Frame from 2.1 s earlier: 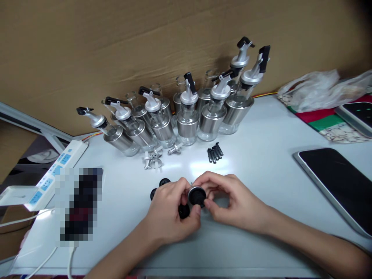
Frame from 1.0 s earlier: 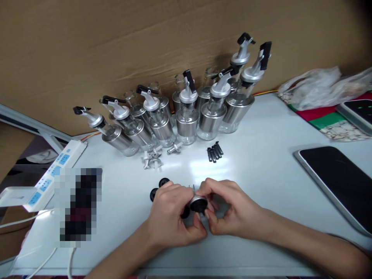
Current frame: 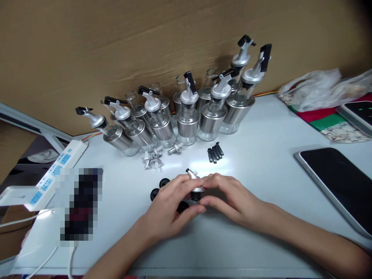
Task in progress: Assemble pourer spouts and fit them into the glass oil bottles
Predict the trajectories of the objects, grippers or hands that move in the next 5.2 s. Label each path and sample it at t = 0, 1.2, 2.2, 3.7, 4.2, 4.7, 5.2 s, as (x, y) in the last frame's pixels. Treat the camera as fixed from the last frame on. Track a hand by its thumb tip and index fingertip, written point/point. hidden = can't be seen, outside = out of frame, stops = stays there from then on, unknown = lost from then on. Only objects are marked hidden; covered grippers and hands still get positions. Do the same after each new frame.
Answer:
silver pourer spout with black stopper: (196, 188) (187, 190) (188, 190) (193, 202) (195, 207) (209, 180) (233, 181)
black spout lever: (210, 156) (203, 173) (197, 177) (203, 193) (206, 199) (213, 161) (232, 168)
left hand: (202, 207)/(205, 184) (182, 196)/(192, 169) (183, 196)/(194, 169) (186, 210)/(201, 180) (190, 216)/(205, 185) (188, 194)/(192, 171) (188, 201)/(198, 199)
right hand: (201, 194)/(202, 197) (212, 175)/(211, 180) (204, 183)/(211, 189) (203, 198)/(206, 199) (206, 205)/(199, 200) (213, 166)/(203, 174) (221, 159)/(240, 183)

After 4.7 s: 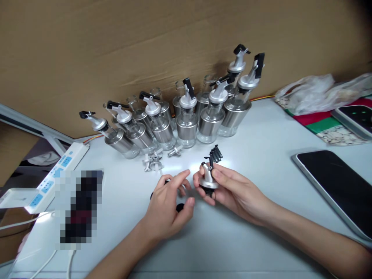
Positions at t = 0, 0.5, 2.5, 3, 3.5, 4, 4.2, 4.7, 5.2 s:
silver pourer spout with black stopper: (208, 181) (231, 182) (287, 110) (223, 124) (197, 130) (187, 124) (187, 125) (193, 131) (194, 134)
black spout lever: (211, 164) (229, 169) (269, 101) (222, 111) (201, 116) (192, 113) (193, 114) (197, 121) (198, 122)
glass oil bottle with steel sleeve: (203, 102) (203, 102) (214, 189) (184, 184) (187, 186) (180, 183) (180, 184) (184, 188) (186, 189)
left hand: (188, 196)/(191, 173) (187, 203)/(197, 200) (159, 180)/(165, 190) (195, 207)/(191, 179) (195, 208)/(192, 180) (188, 203)/(185, 185) (188, 203)/(185, 185) (193, 208)/(188, 190) (193, 210)/(188, 190)
right hand: (212, 168)/(202, 176) (219, 161)/(238, 185) (225, 128)/(212, 90) (180, 105)/(179, 128) (195, 97)/(199, 125) (190, 109)/(183, 126) (196, 108)/(176, 124) (199, 125)/(179, 132) (200, 140)/(183, 135)

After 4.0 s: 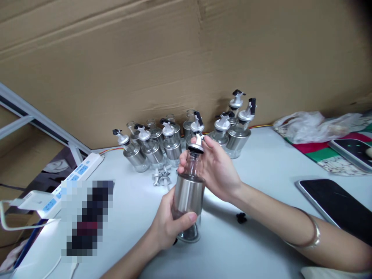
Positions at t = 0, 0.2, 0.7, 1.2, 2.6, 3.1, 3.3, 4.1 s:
silver pourer spout with black stopper: (196, 145) (197, 146) (201, 151) (202, 154) (244, 109) (222, 124) stops
black spout lever: (202, 136) (202, 137) (205, 143) (206, 144) (254, 100) (226, 117) (224, 116) (226, 114)
glass oil bottle with steel sleeve: (189, 198) (189, 198) (193, 203) (194, 205) (228, 146) (214, 149) (212, 146) (214, 145)
left hand: (198, 215)/(193, 200) (199, 214)/(194, 200) (203, 219)/(196, 205) (202, 221)/(197, 205) (191, 206)/(191, 186) (171, 195)/(177, 183) (165, 194)/(169, 181) (170, 200)/(177, 178)
right hand: (201, 135)/(195, 147) (206, 134)/(189, 145) (208, 147)/(191, 151) (209, 159)/(194, 153) (231, 107)/(242, 108) (215, 121)/(220, 121) (216, 119)/(220, 121) (192, 178)/(181, 178)

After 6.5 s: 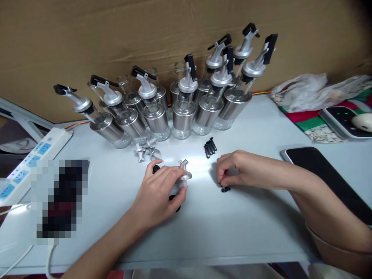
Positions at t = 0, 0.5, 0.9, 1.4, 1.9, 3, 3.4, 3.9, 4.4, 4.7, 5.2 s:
silver pourer spout: (185, 173) (185, 174) (184, 171) (192, 177) (192, 178) (194, 169) (195, 168) (188, 165) (183, 166) (193, 168) (194, 164)
small black spout cap: (221, 184) (209, 174) (194, 169) (200, 165) (201, 173) (209, 160) (212, 161) (204, 164) (199, 164) hidden hidden
left hand: (182, 184)/(187, 178) (182, 184)/(187, 178) (181, 183)/(185, 176) (181, 192)/(193, 184) (179, 192)/(192, 187) (147, 165)/(152, 166) (149, 167)/(151, 169) (177, 177)/(175, 175) (174, 173)/(173, 177) (166, 178)/(169, 175) (151, 174)/(157, 172)
right hand: (218, 184)/(222, 189) (209, 174)/(207, 176) (197, 171)/(193, 174) (196, 170)/(203, 167) (196, 175)/(199, 173) (209, 156)/(198, 161) (211, 156)/(201, 160) (205, 161)/(193, 160) (208, 155)/(186, 160) (198, 160)/(196, 164) (200, 154)/(199, 159)

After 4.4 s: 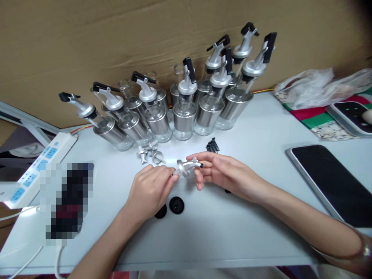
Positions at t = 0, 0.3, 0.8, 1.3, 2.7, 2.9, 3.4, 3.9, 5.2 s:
silver pourer spout: (185, 167) (195, 170) (196, 166) (192, 166) (196, 186) (197, 188) (197, 187) (196, 186) (188, 176)
black ribbed rubber stopper: hidden hidden (157, 173) (173, 172) (188, 193) (191, 197) (191, 194) (190, 193) (189, 183)
left hand: (176, 174)/(175, 178) (168, 179)/(171, 177) (153, 175)/(160, 174) (162, 178)/(164, 175) (188, 207)/(195, 180) (188, 208)/(193, 184) (189, 204)/(193, 184) (189, 200)/(193, 184) (186, 190)/(183, 181)
right hand: (209, 156)/(188, 161) (200, 161)/(198, 165) (202, 155)/(200, 160) (199, 165)/(197, 163) (200, 181)/(197, 182) (198, 184)/(197, 185) (199, 182)/(195, 183) (199, 183)/(196, 182) (195, 188)/(189, 175)

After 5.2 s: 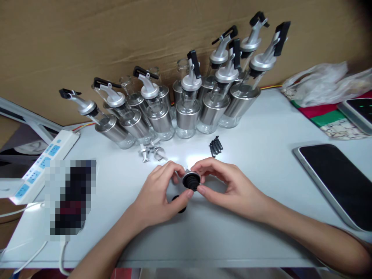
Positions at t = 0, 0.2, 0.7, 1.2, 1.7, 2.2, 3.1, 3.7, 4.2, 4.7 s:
silver pourer spout: (191, 175) (190, 175) (191, 179) (192, 183) (194, 188) (196, 195) (193, 180) (193, 184) (195, 187) (191, 173)
black ribbed rubber stopper: (192, 182) (192, 183) (192, 186) (193, 190) (195, 196) (197, 203) (195, 188) (195, 191) (196, 194) (192, 181)
left hand: (189, 189)/(186, 180) (188, 190)/(187, 185) (187, 194)/(188, 189) (186, 195)/(186, 194) (189, 201)/(182, 199) (190, 208)/(181, 205) (187, 192)/(188, 188) (187, 196)/(183, 197) (191, 197)/(182, 201) (186, 184)/(189, 176)
right hand: (198, 187)/(192, 174) (199, 190)/(191, 175) (201, 191)/(187, 180) (202, 197)/(190, 186) (203, 204)/(198, 195) (210, 209)/(204, 201) (200, 195)/(189, 181) (203, 198)/(192, 184) (205, 204)/(196, 192) (196, 187)/(192, 176)

